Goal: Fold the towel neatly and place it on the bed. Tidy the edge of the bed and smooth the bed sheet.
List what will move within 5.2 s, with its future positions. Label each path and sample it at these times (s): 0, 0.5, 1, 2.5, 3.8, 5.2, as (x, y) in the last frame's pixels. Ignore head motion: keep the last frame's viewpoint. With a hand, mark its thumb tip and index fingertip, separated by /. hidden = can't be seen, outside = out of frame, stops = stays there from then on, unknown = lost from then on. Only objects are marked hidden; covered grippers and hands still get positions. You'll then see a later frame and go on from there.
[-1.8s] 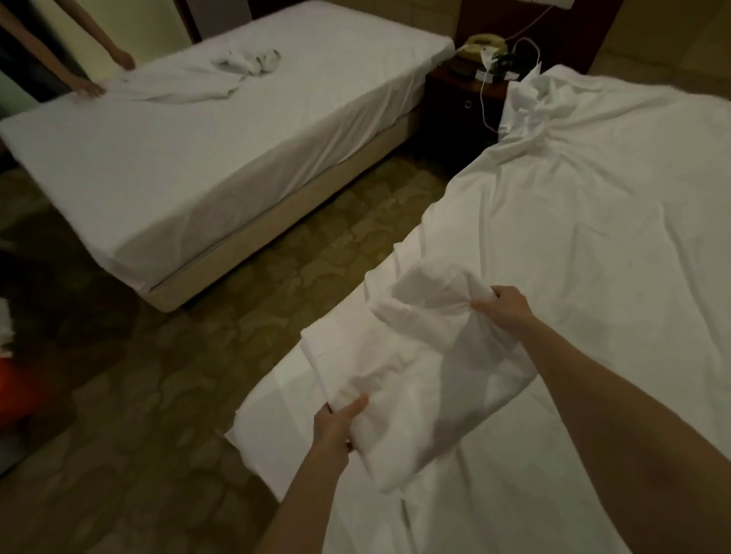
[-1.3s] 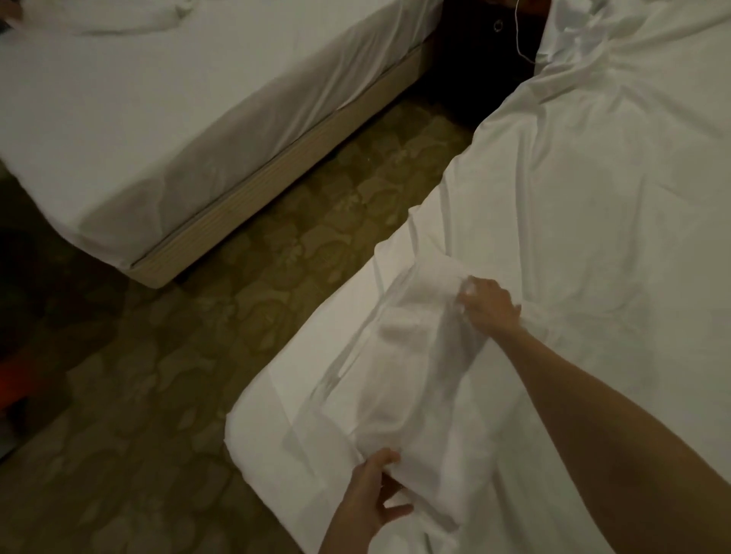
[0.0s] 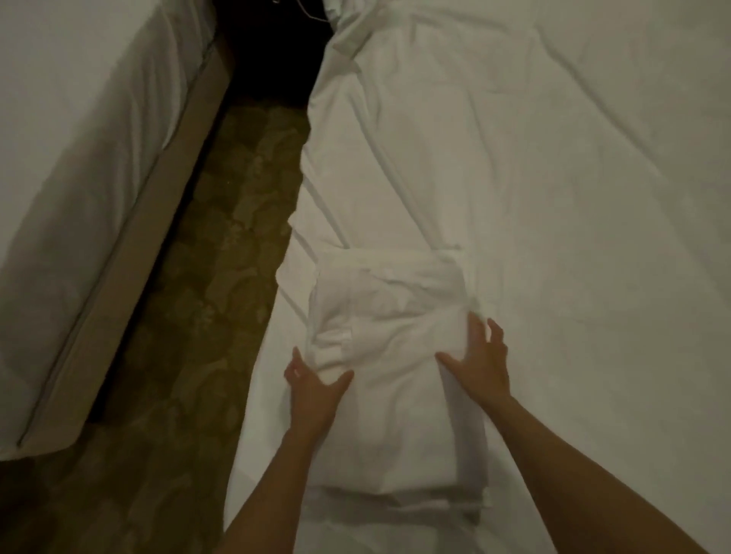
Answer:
folded white towel: (394, 377) (390, 376) (392, 376) (657, 449) stops
left hand: (357, 371)/(299, 346) (353, 369)/(309, 364) (357, 373)/(311, 358) (647, 493)/(560, 456) (511, 417)/(438, 273) outside/(223, 514)
right hand: (435, 351)/(472, 315) (438, 356)/(454, 360) (439, 371)/(450, 351) outside outside outside

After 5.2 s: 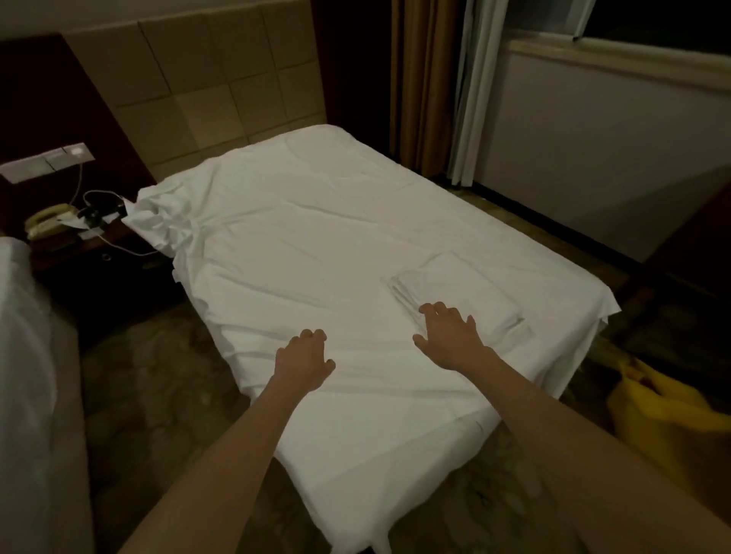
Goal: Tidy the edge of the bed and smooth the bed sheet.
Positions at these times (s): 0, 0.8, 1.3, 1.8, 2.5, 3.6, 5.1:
white bed sheet: (348, 257) (348, 257) (331, 392) (349, 413) (324, 378) (290, 300) (321, 331)
left hand: (332, 354)/(322, 334) (291, 481)/(291, 459) outside/(316, 534) outside (311, 491)/(314, 498) (280, 453)/(276, 465) (306, 506)/(304, 497)
right hand: (414, 333)/(422, 309) (348, 516)/(360, 492) (346, 543)/(358, 519) outside (346, 552)/outside (307, 458)/(317, 446) outside

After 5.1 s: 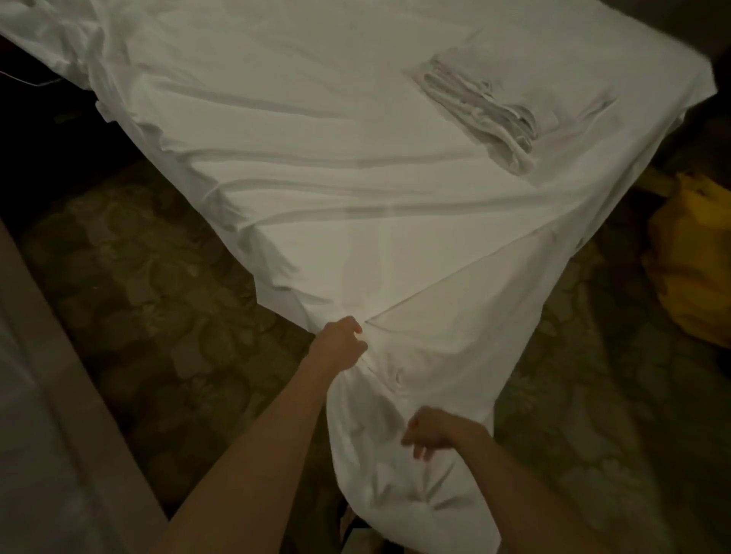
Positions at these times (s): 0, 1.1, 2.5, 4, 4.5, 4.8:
white bed sheet: (354, 103) (359, 66) outside outside outside outside
left hand: (365, 342)/(357, 334) (310, 289)/(308, 283) (150, 161)/(160, 160) outside outside outside
right hand: (403, 441)/(411, 446) (403, 239)/(418, 245) (282, 12)/(283, 11) (120, 313)/(88, 351) outside/(3, 257) outside

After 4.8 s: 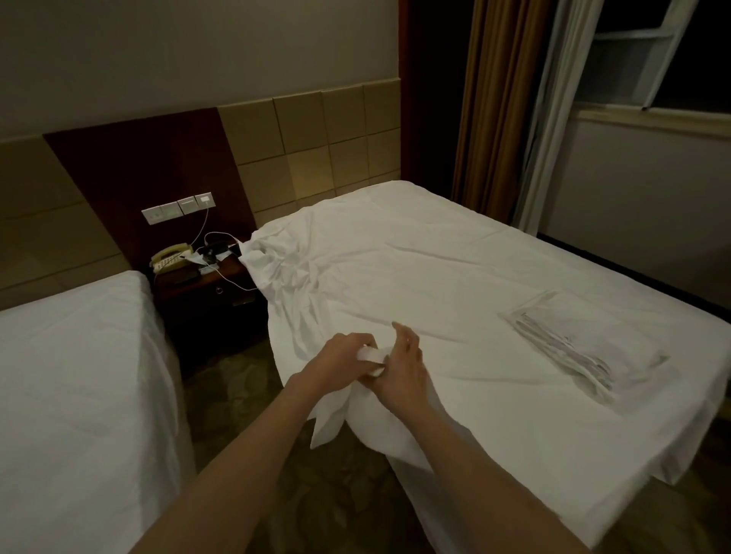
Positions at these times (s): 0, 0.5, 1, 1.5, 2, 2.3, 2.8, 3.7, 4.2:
white bed sheet: (440, 303) (478, 274) (490, 254) (498, 245) (529, 262) (516, 269) (498, 301) (517, 316) (529, 312)
left hand: (379, 360)/(374, 359) (360, 322)/(367, 329) (454, 254)/(458, 253) (520, 286)/(492, 267) (549, 342)/(532, 318) (518, 392)/(510, 382) (510, 457)/(496, 447) (540, 449)/(503, 441) (495, 451)/(491, 446)
right hand: (359, 370)/(389, 331) (458, 312)/(476, 314) (503, 323)/(519, 323) (557, 254)/(550, 275) (606, 273)/(592, 284) (620, 294)/(611, 307) (608, 364)/(606, 375) (615, 333)/(608, 338) (615, 332)/(607, 338)

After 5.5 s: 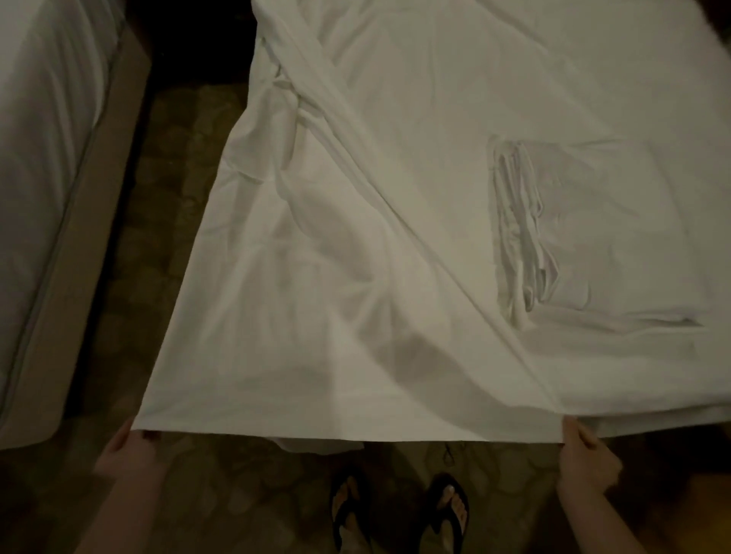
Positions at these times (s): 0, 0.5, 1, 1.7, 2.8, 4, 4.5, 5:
white bed sheet: hidden (434, 100) (484, 108) (484, 108) (484, 108) outside outside outside

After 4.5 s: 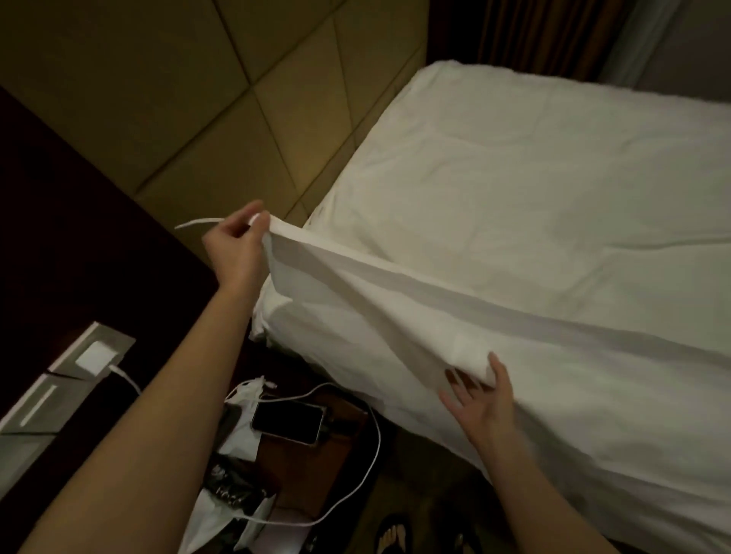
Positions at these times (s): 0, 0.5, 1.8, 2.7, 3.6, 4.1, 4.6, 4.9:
white bed sheet: (583, 274) (652, 225) (536, 185) (459, 184) (408, 180) (397, 209) (401, 195) (410, 197)
left hand: (267, 218)/(260, 204) (380, 165)/(364, 148) (374, 230)/(363, 233) (349, 227)/(344, 237) (318, 234)/(323, 239) (295, 282)/(291, 293) (270, 254)/(273, 267) (271, 285)/(265, 297)
right hand: (485, 350)/(463, 362) (476, 277)/(503, 237) (466, 224)/(471, 215) (387, 229)/(388, 232) (320, 232)/(327, 242) (300, 270)/(305, 269) (327, 252)/(341, 258) (358, 221)/(363, 216)

